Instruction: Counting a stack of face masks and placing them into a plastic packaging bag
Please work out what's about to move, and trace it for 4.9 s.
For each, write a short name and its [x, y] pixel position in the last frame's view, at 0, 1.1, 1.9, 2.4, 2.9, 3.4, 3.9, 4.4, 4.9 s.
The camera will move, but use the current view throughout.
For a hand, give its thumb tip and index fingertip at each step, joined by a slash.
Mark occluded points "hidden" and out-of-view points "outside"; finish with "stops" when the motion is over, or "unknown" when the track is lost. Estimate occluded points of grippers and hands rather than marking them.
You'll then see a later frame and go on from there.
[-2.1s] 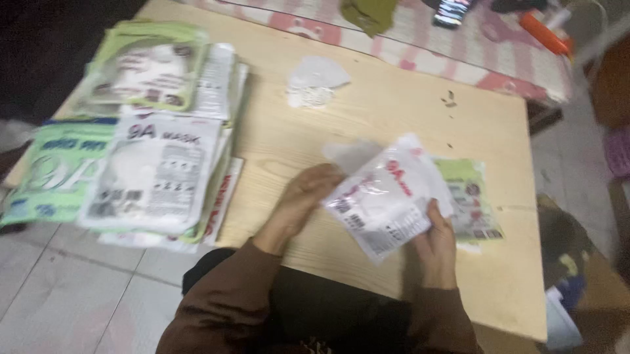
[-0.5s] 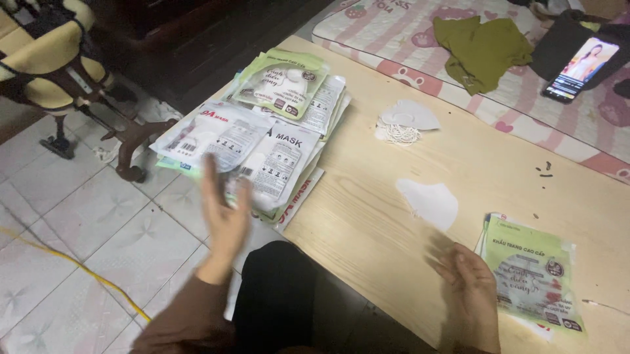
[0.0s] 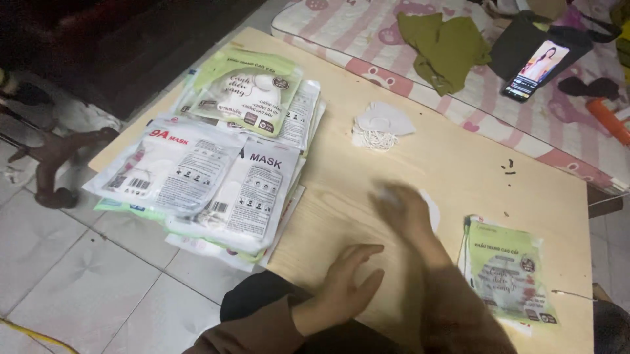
loose pile of white face masks: [382, 125] [392, 189] [397, 196] [397, 196] [385, 192] [391, 203] stops
neat stack of white face masks: [429, 208] [429, 208] [436, 238] [391, 249] [377, 245] [381, 260] [383, 254] [388, 246] [389, 280]
left hand: [379, 271]/[383, 249] [374, 275]/[379, 257] [378, 213]/[378, 201] [380, 225]/[384, 221] [370, 225]/[375, 220] [378, 239]/[387, 237] [372, 239]/[377, 246] [376, 232]/[384, 239] [386, 255]/[391, 263]
right hand: [377, 201]/[382, 185] [368, 222]/[372, 184] [460, 239]/[464, 231] [410, 226]/[407, 211] [384, 199]/[392, 186] [410, 241]/[429, 222] [425, 238]/[430, 233] [448, 277]/[454, 272] [400, 267]/[410, 273]

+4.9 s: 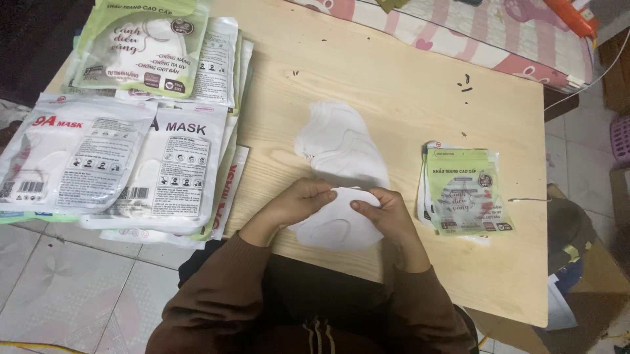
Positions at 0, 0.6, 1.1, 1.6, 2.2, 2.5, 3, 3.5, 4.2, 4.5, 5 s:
neat stack of white face masks: [337, 219] [330, 199] [317, 191] [319, 190] [309, 211] [308, 213] [300, 202] [318, 210] [312, 206] [315, 206] [317, 206]
left hand: [333, 193]/[340, 200] [327, 180]/[337, 185] [307, 177]/[316, 179] [311, 178]/[322, 180] [315, 184]/[322, 185] [313, 183]/[321, 185] [305, 171]/[314, 170] [325, 182]/[332, 178] [320, 182]/[327, 178] [322, 182]/[328, 176] [317, 180]/[324, 176]
right hand: [347, 203]/[358, 206] [360, 167]/[373, 151] [397, 160]/[409, 153] [336, 188]/[343, 180] [358, 161]/[373, 146] [355, 163]/[373, 144] [391, 165]/[398, 161] [340, 189]/[342, 182] [361, 163]/[367, 150] [358, 164]/[372, 144] [383, 156]/[392, 150]

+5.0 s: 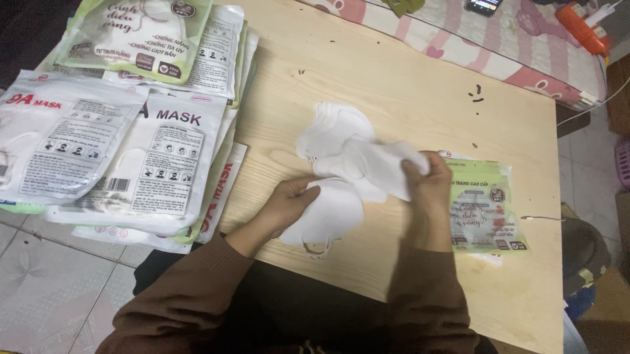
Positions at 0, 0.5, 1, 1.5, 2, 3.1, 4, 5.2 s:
left hand: [321, 187]/[329, 183] [326, 187]/[332, 183] [328, 189]/[331, 184] [327, 191]/[331, 187] [318, 183]/[322, 183] [315, 179]/[320, 178] [323, 184]/[326, 182] [318, 174]/[328, 179]
right hand: [393, 164]/[404, 158] [344, 195]/[350, 193] [368, 165]/[379, 156] [375, 166]/[385, 160] [424, 161]/[427, 154] [377, 170]/[377, 163] [361, 170]/[381, 150] [347, 181]/[348, 175]

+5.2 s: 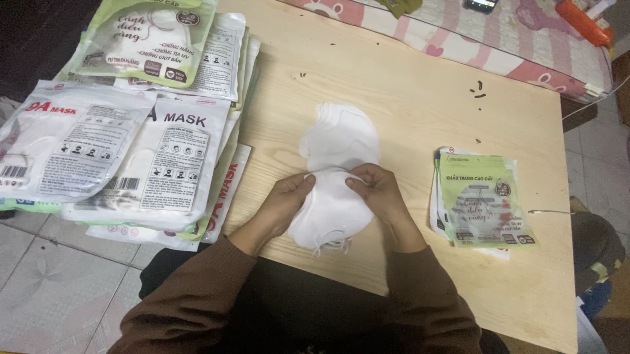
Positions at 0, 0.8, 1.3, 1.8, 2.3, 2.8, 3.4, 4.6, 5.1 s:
left hand: [318, 173]/[328, 177] [323, 183]/[327, 180] [317, 182]/[321, 178] [316, 184]/[318, 181] [326, 187]/[331, 189] stops
right hand: [347, 180]/[349, 174] [356, 171]/[380, 144] [390, 153]/[397, 147] [389, 170]/[398, 158] [347, 186]/[352, 178] [367, 171]/[372, 165] [347, 174]/[348, 173] [345, 193]/[347, 188] [355, 150]/[358, 147]

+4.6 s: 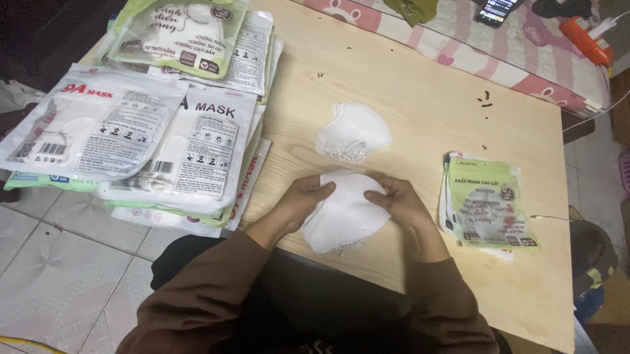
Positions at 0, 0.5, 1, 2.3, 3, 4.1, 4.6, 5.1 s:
neat stack of white face masks: [345, 211] [342, 211] [339, 208] [340, 199] [365, 185] [353, 206] [368, 190] [350, 201]
left hand: [339, 182]/[341, 181] [337, 182]/[337, 183] [336, 178]/[338, 178] [325, 170]/[315, 160] [336, 159]/[346, 164] [354, 197]/[352, 179] [359, 183]/[345, 150] [339, 166]/[349, 169]
right hand: [360, 191]/[362, 186] [370, 150]/[372, 147] [372, 133]/[393, 114] [346, 211]/[355, 173] [362, 207]/[366, 179] [392, 183]/[398, 157] [377, 190]/[384, 175] [350, 200]/[361, 188]

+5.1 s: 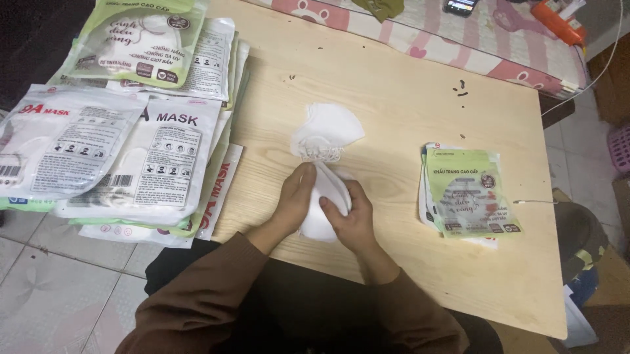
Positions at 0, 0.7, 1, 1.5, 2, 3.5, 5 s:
right hand: [322, 200]/[333, 188] [345, 194]/[338, 174] [346, 196]/[335, 190] [338, 196]/[336, 171] [334, 204]/[330, 186] [342, 199]/[335, 187] [332, 201]/[330, 181]

